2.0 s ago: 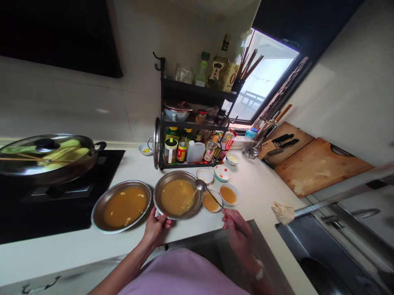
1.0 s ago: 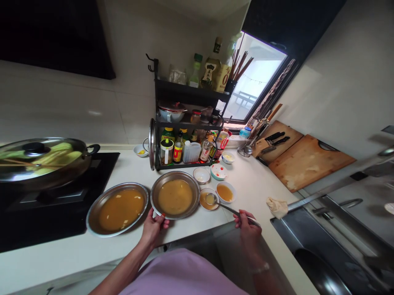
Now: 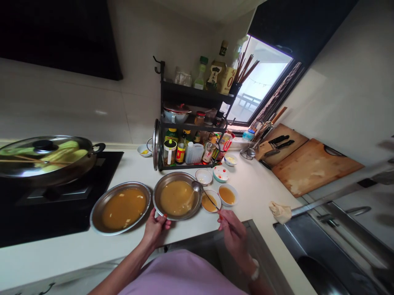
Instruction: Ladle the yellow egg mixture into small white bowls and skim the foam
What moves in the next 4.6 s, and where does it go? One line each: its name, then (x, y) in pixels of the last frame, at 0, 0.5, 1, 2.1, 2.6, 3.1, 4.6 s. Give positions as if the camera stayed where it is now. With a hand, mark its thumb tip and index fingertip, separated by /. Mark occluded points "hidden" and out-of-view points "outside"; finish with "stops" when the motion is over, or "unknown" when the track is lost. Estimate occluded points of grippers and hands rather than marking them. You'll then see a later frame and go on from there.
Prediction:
metal ladle: (209, 198) (223, 212) (227, 210) (213, 195) (224, 212) (227, 209) (224, 211)
right hand: (223, 220)/(218, 215) (232, 217)/(230, 215) (243, 213)/(241, 214) (225, 218)/(220, 211) (235, 215)/(232, 215) (243, 211)/(242, 213) (235, 215)/(232, 215)

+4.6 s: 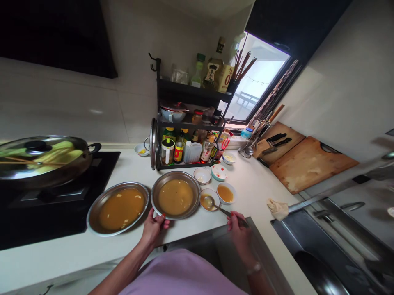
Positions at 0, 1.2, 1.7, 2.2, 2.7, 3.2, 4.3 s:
metal ladle: (222, 210) (217, 203) (214, 198) (221, 211) (224, 209) (222, 205) (222, 206)
left hand: (166, 214)/(158, 205) (165, 213)/(157, 206) (166, 213)/(158, 205) (165, 214)/(158, 205) (165, 214)/(158, 205) (166, 214)/(158, 206) (183, 225)/(181, 224)
right hand: (233, 214)/(231, 213) (233, 204)/(231, 205) (226, 212)/(222, 207) (233, 213)/(232, 214) (239, 210)/(238, 212) (237, 207)/(235, 208) (230, 214)/(226, 212)

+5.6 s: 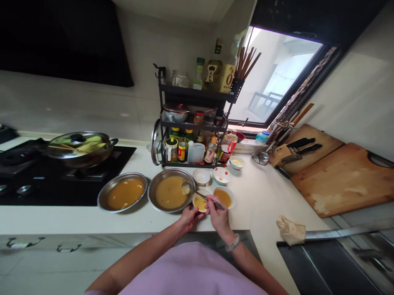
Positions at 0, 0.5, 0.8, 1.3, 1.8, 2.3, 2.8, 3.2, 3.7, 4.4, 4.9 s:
metal ladle: (200, 194) (214, 204) (217, 210) (218, 207) (210, 197) (197, 194) (216, 210) (214, 209) (213, 197) (195, 193) (216, 210)
right hand: (209, 200)/(205, 197) (224, 215)/(219, 210) (226, 219)/(222, 216) (233, 208)/(231, 209) (225, 198)/(224, 198) (207, 205)/(201, 202) (225, 221)/(221, 218) (227, 208)/(226, 211) (228, 198)/(228, 199) (204, 202)/(198, 201) (225, 220)/(220, 217)

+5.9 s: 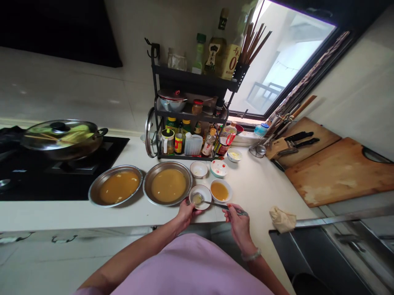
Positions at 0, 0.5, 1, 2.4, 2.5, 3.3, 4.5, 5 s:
metal ladle: (213, 204) (219, 197) (208, 188) (231, 190) (233, 192) (236, 202) (226, 188) (196, 181)
small white bowl: (200, 197) (200, 197) (199, 187) stops
left hand: (200, 202)/(192, 195) (199, 203)/(194, 194) (192, 205)/(190, 203) (187, 204)/(187, 203) (193, 203)/(194, 203) (193, 202)/(192, 199) (169, 213)/(169, 209) (161, 213)/(162, 210)
right hand: (229, 204)/(228, 205) (235, 198)/(234, 198) (224, 188)/(222, 189) (245, 196)/(242, 194) (246, 198)/(243, 196) (247, 206)/(244, 206) (243, 189)/(242, 191) (208, 186)/(205, 184)

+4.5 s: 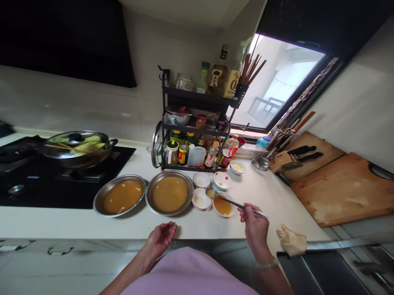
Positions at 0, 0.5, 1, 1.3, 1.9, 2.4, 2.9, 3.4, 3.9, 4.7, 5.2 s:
metal ladle: (228, 201) (199, 193) (218, 195) (240, 208) (238, 212) (223, 200) (196, 193) (236, 210) (239, 210) (236, 212) (241, 207)
left hand: (170, 226)/(170, 222) (162, 226)/(163, 222) (154, 211)/(149, 204) stops
right hand: (245, 203)/(245, 205) (210, 198)/(207, 196) (231, 204)/(229, 202) (251, 215)/(249, 214) (254, 215)/(254, 217) (239, 202)/(239, 203) (207, 206)/(202, 202) (243, 216)/(241, 215) (252, 211)/(252, 213) (246, 215)/(245, 216) (250, 217)/(247, 214)

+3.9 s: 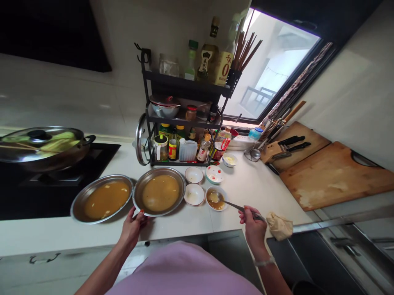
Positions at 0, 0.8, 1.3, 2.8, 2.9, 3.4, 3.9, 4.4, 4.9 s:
metal ladle: (231, 205) (229, 207) (234, 202) (215, 198) (206, 195) (195, 195) (228, 209) (232, 208) (230, 206)
right hand: (245, 205)/(245, 207) (239, 211)/(237, 210) (243, 212)/(240, 209) (232, 199)/(231, 200) (221, 196)/(220, 197) (206, 211)/(201, 207) (234, 217)/(231, 214) (246, 210)/(246, 211) (248, 209)/(248, 210)

